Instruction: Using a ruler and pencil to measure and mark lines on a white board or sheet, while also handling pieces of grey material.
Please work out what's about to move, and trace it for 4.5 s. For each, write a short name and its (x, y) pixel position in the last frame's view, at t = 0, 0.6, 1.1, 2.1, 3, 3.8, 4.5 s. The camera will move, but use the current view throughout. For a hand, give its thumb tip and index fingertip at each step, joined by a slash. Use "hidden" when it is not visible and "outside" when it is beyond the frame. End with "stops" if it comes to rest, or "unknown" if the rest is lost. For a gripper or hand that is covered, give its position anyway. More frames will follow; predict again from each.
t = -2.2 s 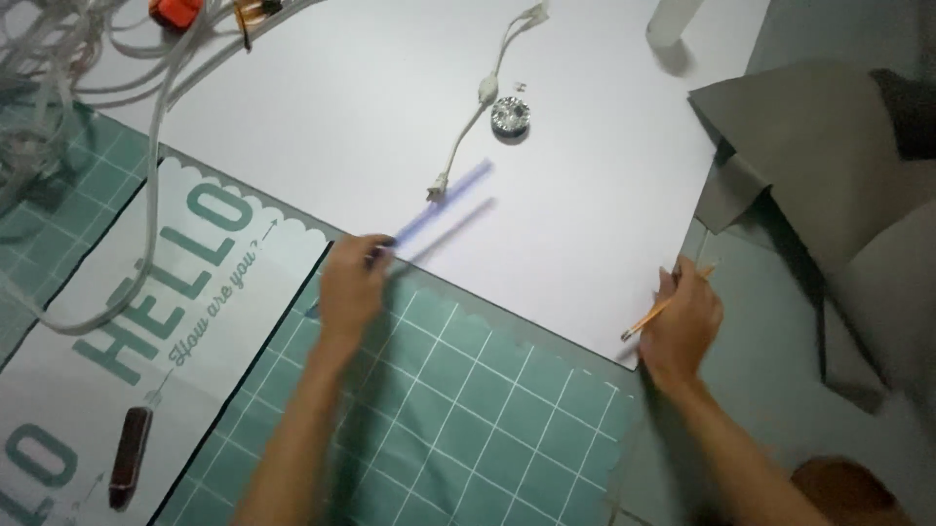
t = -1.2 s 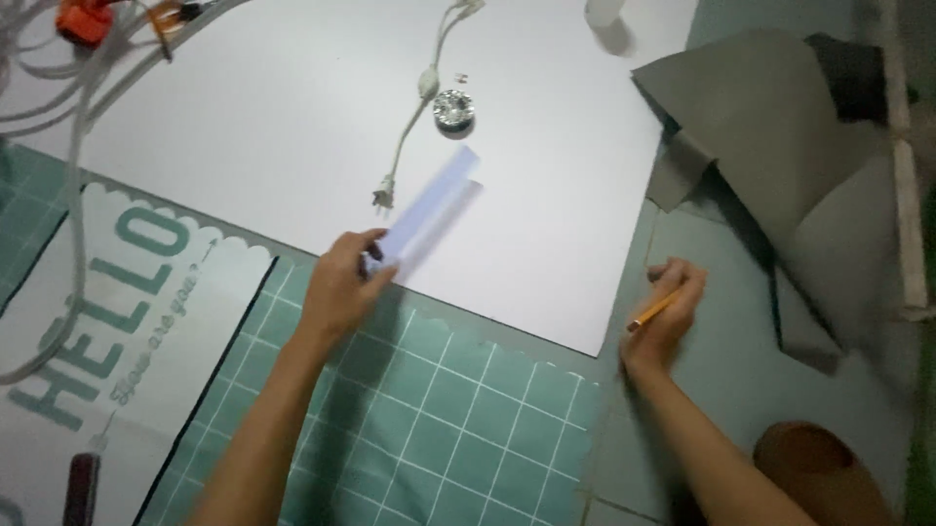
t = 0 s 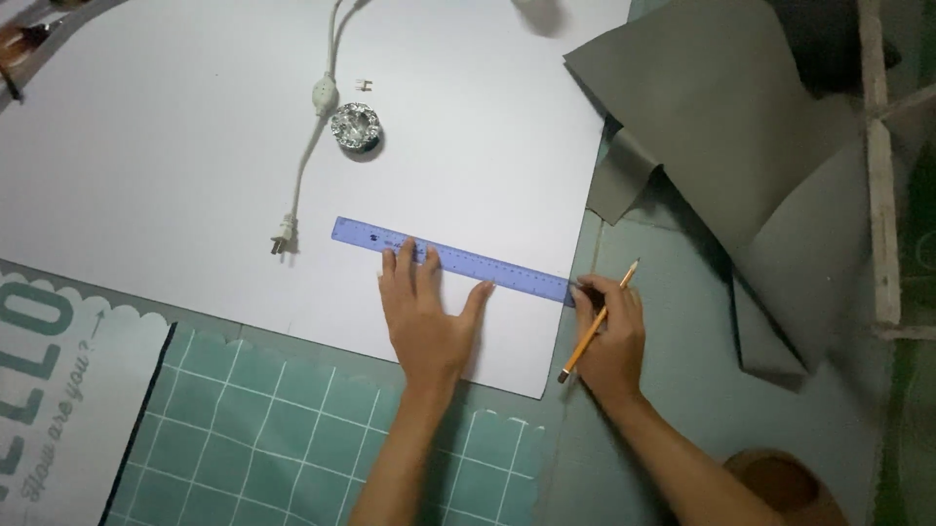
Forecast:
orange pencil: (600, 320) (595, 317) (597, 316) (594, 320) (597, 328) (644, 307) (610, 271)
right hand: (574, 292)/(578, 285) (575, 288)/(577, 281) (574, 288)/(575, 281) (567, 292)/(572, 283) (578, 299)/(575, 294) (638, 252)/(600, 241) (574, 233)/(557, 263)

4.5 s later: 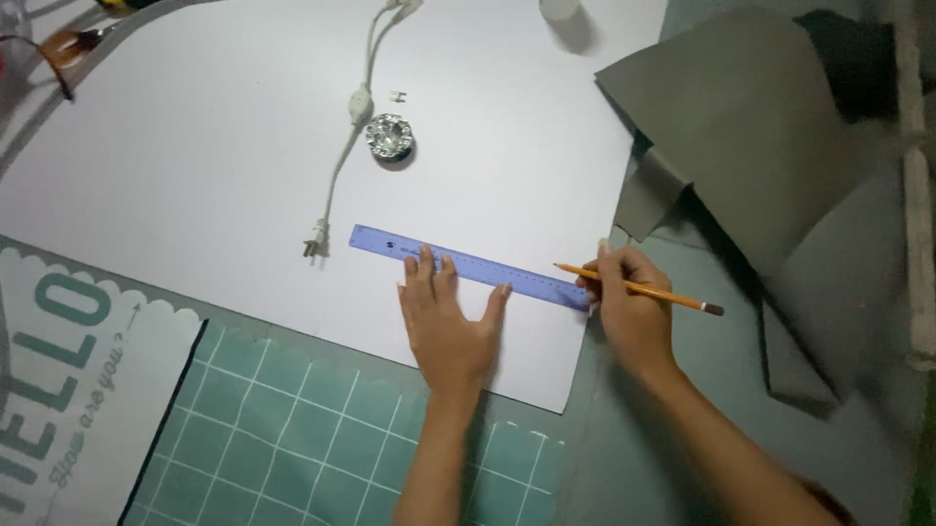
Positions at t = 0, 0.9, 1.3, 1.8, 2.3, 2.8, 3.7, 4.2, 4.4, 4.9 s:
blue plastic ruler: (471, 267) (472, 267) (476, 265) (416, 246) (331, 235) (334, 233) (336, 234) (346, 213) stops
orange pencil: (639, 288) (629, 339) (632, 343) (505, 391) (489, 382) (423, 326) (382, 304) (387, 307) stops
round foil-topped container: (389, 137) (389, 137) (389, 137) (389, 100) (391, 94) stops
left hand: (508, 285)/(450, 262) (508, 284)/(450, 260) (512, 285)/(450, 260) (435, 287)/(417, 215) (317, 304)/(328, 253) (326, 296)/(336, 258) (323, 295)/(338, 258) (338, 272)/(349, 234) (342, 271)/(352, 232) (337, 278)/(347, 239)
right hand: (604, 248)/(585, 277) (577, 298)/(598, 294) (577, 301)/(597, 300) (474, 373)/(476, 360) (463, 363)/(461, 361) (394, 294)/(377, 304) (344, 283)/(344, 317) (349, 284)/(348, 317) (347, 283)/(345, 318) (339, 290)/(346, 325)

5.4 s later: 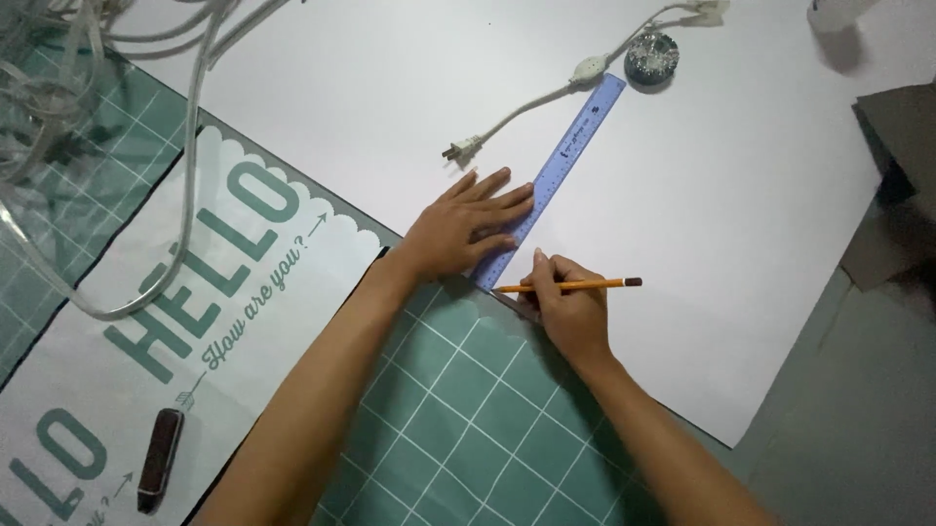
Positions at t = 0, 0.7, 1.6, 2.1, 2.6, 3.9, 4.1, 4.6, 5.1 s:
orange pencil: (567, 285) (565, 270) (594, 238) (598, 223) (602, 215) (636, 178) (642, 176) (646, 174) (657, 182)
right hand: (531, 255)/(518, 289) (528, 249)/(522, 284) (559, 216)/(544, 253) (566, 203)/(554, 240) (569, 196)/(556, 233) (610, 159)/(588, 190) (620, 153)/(594, 185) (631, 147)/(600, 179) (657, 138)/(611, 178)

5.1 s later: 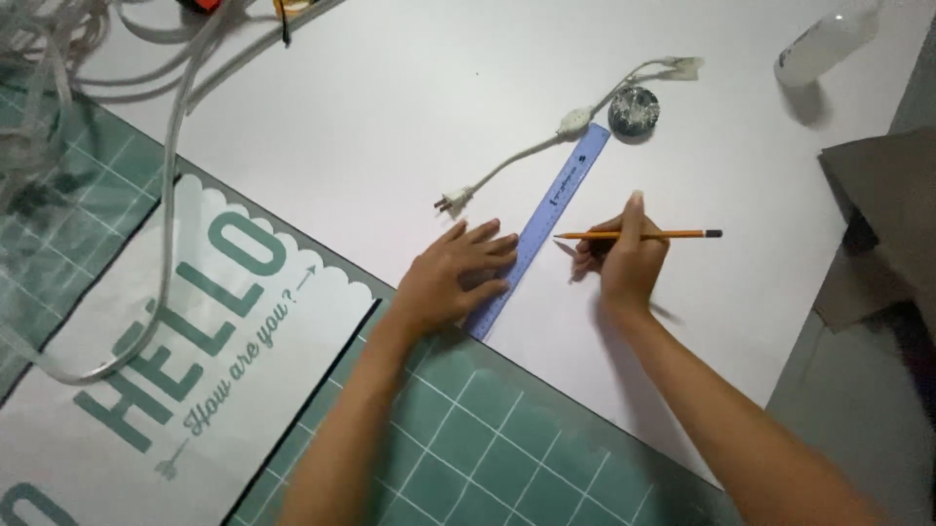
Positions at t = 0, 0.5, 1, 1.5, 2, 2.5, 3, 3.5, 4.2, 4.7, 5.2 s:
blue plastic ruler: (538, 231) (535, 221) (553, 272) (610, 299) (623, 305) (657, 313) (653, 312) stops
orange pencil: (638, 234) (697, 256) (821, 335) (823, 298) (831, 306) (820, 302) (823, 302) (835, 307) stops
left hand: (510, 288)/(518, 258) (509, 281)/(503, 255) (565, 345)/(534, 316) (613, 321)/(568, 245) (639, 320)/(563, 261) (655, 307)/(564, 252) (645, 298)/(554, 254) stops
right hand: (636, 193)/(594, 228) (720, 219)/(659, 221) (862, 298)/(773, 283) (812, 254)/(787, 250) (825, 265)/(786, 264) (814, 261)/(773, 259) (818, 263)/(772, 261) (833, 267)/(781, 268) (836, 268)/(781, 268) (841, 268)/(782, 267) (847, 270)/(786, 267)

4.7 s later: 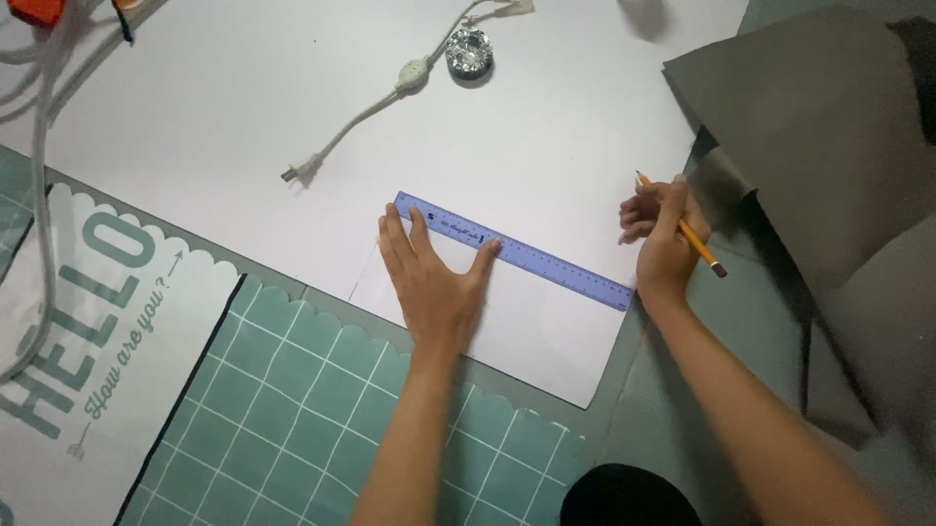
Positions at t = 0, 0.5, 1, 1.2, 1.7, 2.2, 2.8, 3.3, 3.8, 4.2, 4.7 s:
orange pencil: (680, 224) (684, 224) (682, 224) (682, 224) (683, 223) (677, 224) (478, 181) (475, 179) (474, 177) (469, 182) (468, 184)
left hand: (501, 239)/(417, 209) (501, 239)/(418, 209) (502, 239)/(418, 210) (502, 240)/(418, 211) (500, 240)/(418, 209) (501, 240)/(418, 213) (497, 253)/(416, 215) stops
right hand: (676, 182)/(635, 191) (681, 184)/(638, 191) (677, 184)/(636, 189) (675, 183)/(636, 188) (698, 189)/(639, 192) (681, 183)/(629, 183) (436, 167)/(450, 183) (431, 179)/(446, 178) (440, 155)/(450, 182) (429, 171)/(444, 192) (428, 176)/(443, 195)

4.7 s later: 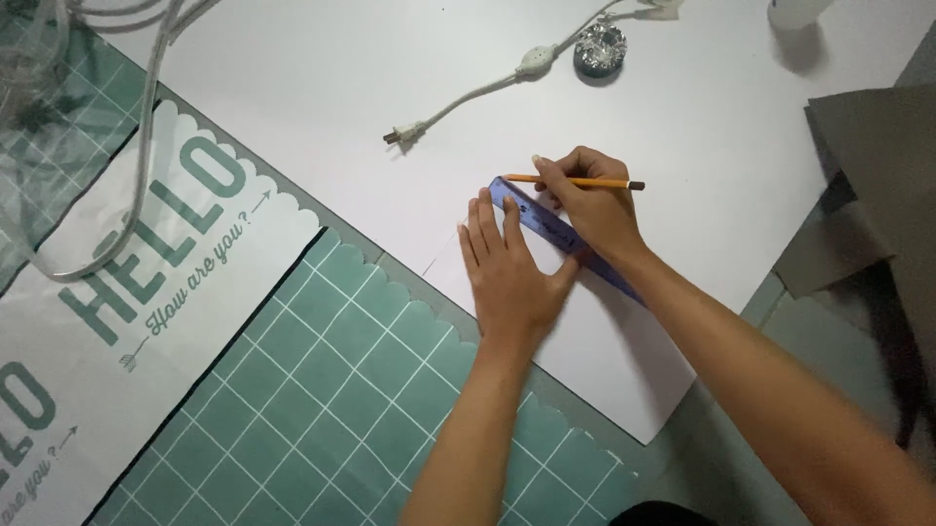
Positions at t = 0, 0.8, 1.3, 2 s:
orange pencil: (573, 181) (591, 194) (619, 214) (678, 242)
left hand: (579, 260)/(511, 201) (583, 253)/(511, 200) (588, 251)/(514, 202) (602, 249)/(518, 201)
right hand: (534, 164)/(544, 187) (552, 176)/(562, 198) (583, 196)/(592, 216) (634, 230)/(647, 250)

